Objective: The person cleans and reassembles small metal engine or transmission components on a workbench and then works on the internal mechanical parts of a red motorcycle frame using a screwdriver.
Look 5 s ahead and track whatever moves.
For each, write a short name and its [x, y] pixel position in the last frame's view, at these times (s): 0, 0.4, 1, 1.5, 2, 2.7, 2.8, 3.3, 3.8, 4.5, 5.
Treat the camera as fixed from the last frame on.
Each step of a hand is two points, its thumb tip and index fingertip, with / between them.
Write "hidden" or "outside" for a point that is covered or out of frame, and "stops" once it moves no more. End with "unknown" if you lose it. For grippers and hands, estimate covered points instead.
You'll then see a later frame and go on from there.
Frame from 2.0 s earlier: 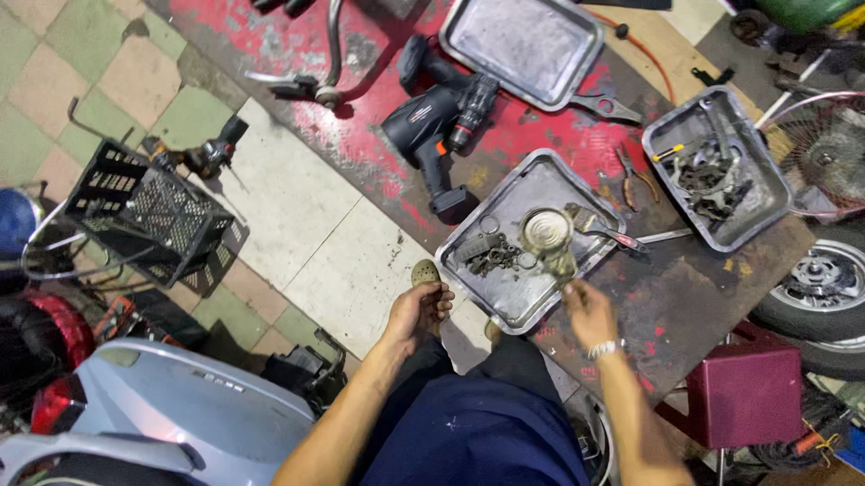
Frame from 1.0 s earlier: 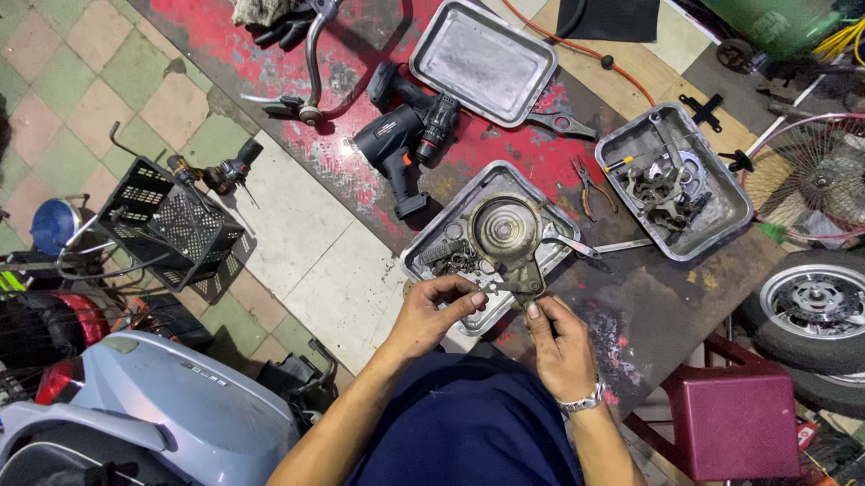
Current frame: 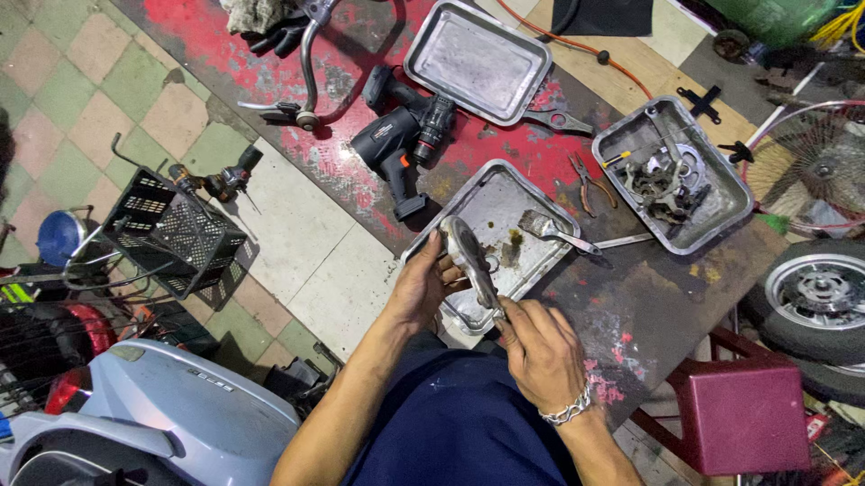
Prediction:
round metal brake drum assembly with lever arm: [470, 263] [455, 254] [477, 251] [478, 250] [477, 249] [483, 251] [483, 251] [492, 262] [489, 286] [497, 295] [502, 298]
left hand: [432, 231]/[472, 242] [399, 252]/[466, 216] [428, 242]/[443, 226] [433, 246]/[443, 229] [431, 246]/[441, 231] [439, 258]/[439, 231] [439, 258]/[441, 233] [498, 330]/[484, 225] [497, 344]/[494, 246] [526, 349]/[495, 258] [547, 357]/[484, 259]
right hand: [499, 322]/[503, 299] [493, 321]/[502, 294] [540, 294]/[532, 290] [543, 292]/[531, 293] [543, 291]/[531, 289] [552, 288]/[537, 285] [555, 287]/[541, 286] [540, 292]/[532, 304] [541, 289]/[532, 306] [570, 281]/[552, 303] [573, 289]/[553, 302]

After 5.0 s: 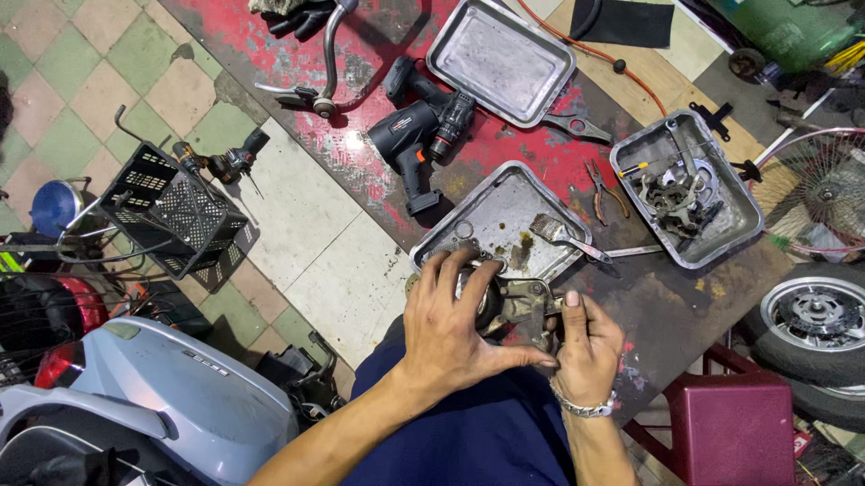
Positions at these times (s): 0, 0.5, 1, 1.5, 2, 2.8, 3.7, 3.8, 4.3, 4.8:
round metal brake drum assembly with lever arm: [503, 300] [504, 304] [497, 316] [495, 313] [505, 300] [444, 260] [193, 124] [195, 131] [197, 191] [204, 208]
left hand: [547, 363]/[491, 260] [544, 365]/[485, 261] [499, 369]/[507, 282] [507, 361]/[500, 279] [526, 350]/[493, 266] [406, 251]/[391, 231] [199, 136]/[129, 99] [199, 142]/[154, 108] [213, 193]/[176, 200] [218, 208]/[185, 213]
right hand: [573, 296]/[552, 307] [572, 304]/[552, 299] [548, 306]/[545, 300] [559, 294]/[530, 281] [575, 286]/[558, 314] [492, 268]/[491, 259] [230, 111]/[230, 103] [224, 119]/[222, 109] [246, 172]/[222, 161] [257, 177]/[254, 180]

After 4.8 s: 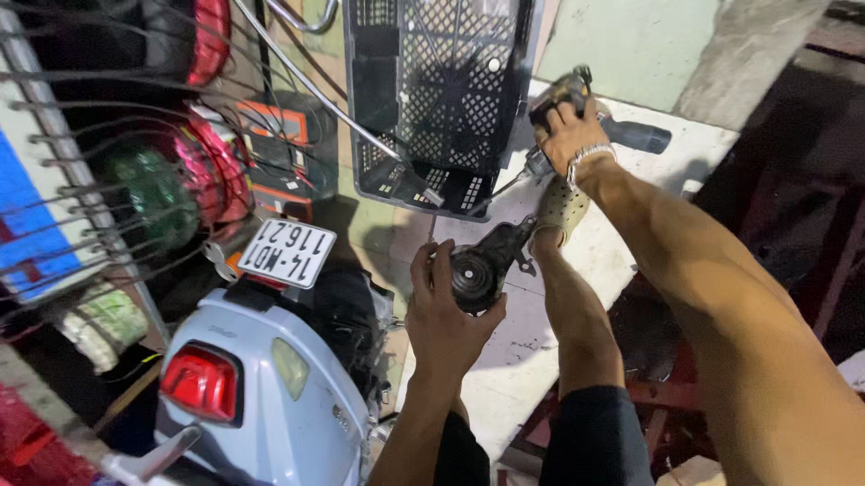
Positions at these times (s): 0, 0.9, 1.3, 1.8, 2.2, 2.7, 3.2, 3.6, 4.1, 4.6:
round metal brake drum assembly with lever arm: [482, 270] [612, 423] outside outside outside outside outside outside outside outside
orange and black impact driver: [561, 105] outside outside outside outside outside outside outside outside outside
left hand: [501, 296]/[448, 240] [584, 443]/[624, 369] outside outside outside outside outside outside outside outside
right hand: [558, 144]/[546, 130] outside outside outside outside outside outside outside outside outside

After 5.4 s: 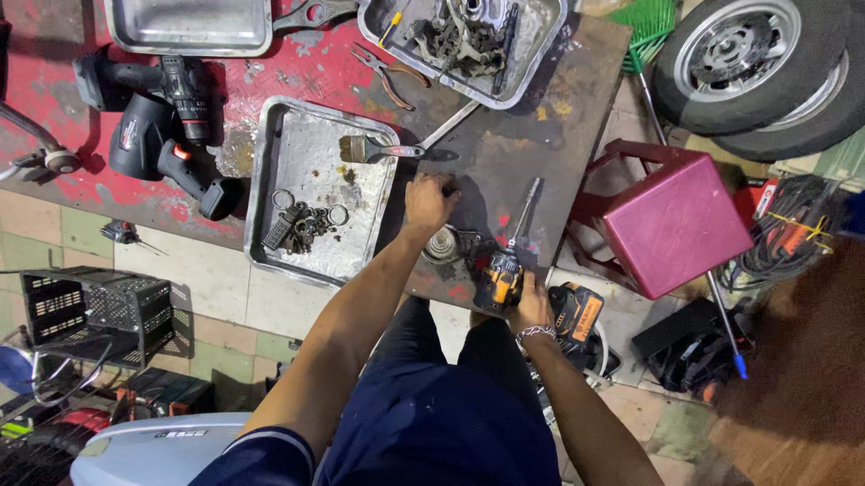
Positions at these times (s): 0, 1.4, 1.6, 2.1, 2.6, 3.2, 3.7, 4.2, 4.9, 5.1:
round metal brake drum assembly with lever arm: [447, 246] [466, 249] [470, 243] [460, 253] [456, 247] [446, 247] [438, 250] [460, 249] [463, 267] [469, 265]
orange and black impact driver: [520, 281] [544, 353] stops
left hand: [459, 195]/[451, 180] [439, 282]/[429, 214] [448, 291]/[447, 280] [460, 304]/[465, 288] [455, 299]/[463, 291] [445, 298]/[457, 302] [442, 296]/[449, 308] [464, 302]/[454, 286] [463, 326]/[462, 283] [458, 322]/[457, 281]
right hand: [509, 307]/[526, 271] [495, 268]/[478, 282] [502, 272]/[478, 281] [501, 282]/[475, 283] [499, 269]/[475, 278] [488, 264]/[466, 277] [479, 263]/[464, 275] [495, 264]/[481, 277] [502, 275]/[486, 291] [509, 275]/[490, 294]

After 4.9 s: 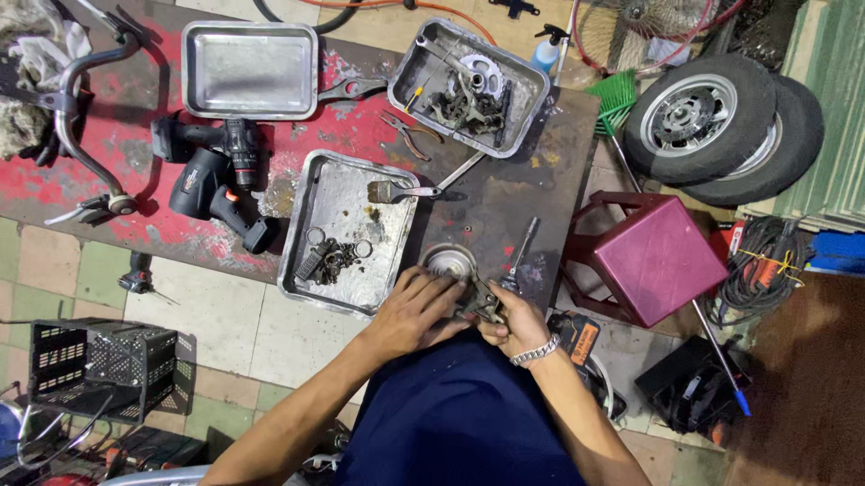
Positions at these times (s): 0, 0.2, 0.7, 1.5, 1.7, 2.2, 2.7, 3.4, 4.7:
round metal brake drum assembly with lever arm: [458, 277] [463, 275] [471, 279] [473, 293] [476, 296] [481, 298] [486, 308] [488, 312] [474, 331]
left hand: [463, 325]/[460, 286] [458, 323]/[455, 284] [453, 285]/[451, 277] [498, 298]/[457, 262] [501, 290]/[461, 268] [509, 301]/[452, 274] [501, 338]/[465, 285] [505, 342]/[463, 278] [474, 311]/[466, 284]
right hand: [493, 282]/[480, 297] [499, 282]/[484, 299] [478, 293]/[482, 266] [481, 342]/[477, 329] [482, 341]/[481, 314] [517, 316]/[500, 300] [487, 312]/[491, 297] [497, 304]/[495, 301] [506, 305]/[516, 310]

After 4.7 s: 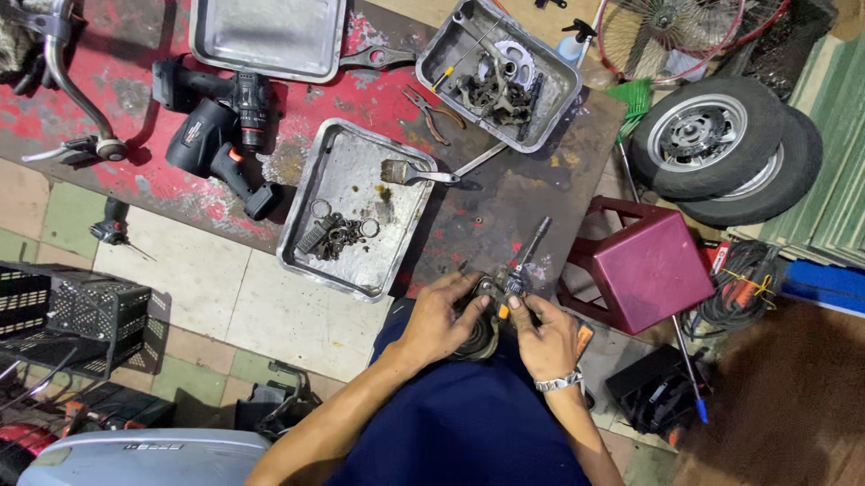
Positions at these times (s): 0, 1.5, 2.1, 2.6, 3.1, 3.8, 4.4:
round metal brake drum assembly with lever arm: [480, 321] [495, 289] [495, 288] [492, 290] [485, 294] [484, 300] [493, 299]
left hand: [485, 301]/[478, 274] [484, 276]/[489, 254] [477, 212]/[475, 199] [504, 255]/[504, 237] [495, 259]/[492, 245] [486, 257]/[480, 243] [486, 253]/[475, 259]
right hand: [514, 299]/[521, 305] [516, 285]/[516, 272] [520, 290]/[517, 281] [509, 286]/[505, 276] [503, 291]/[499, 279] [498, 290]/[500, 281] [496, 293]/[504, 286]

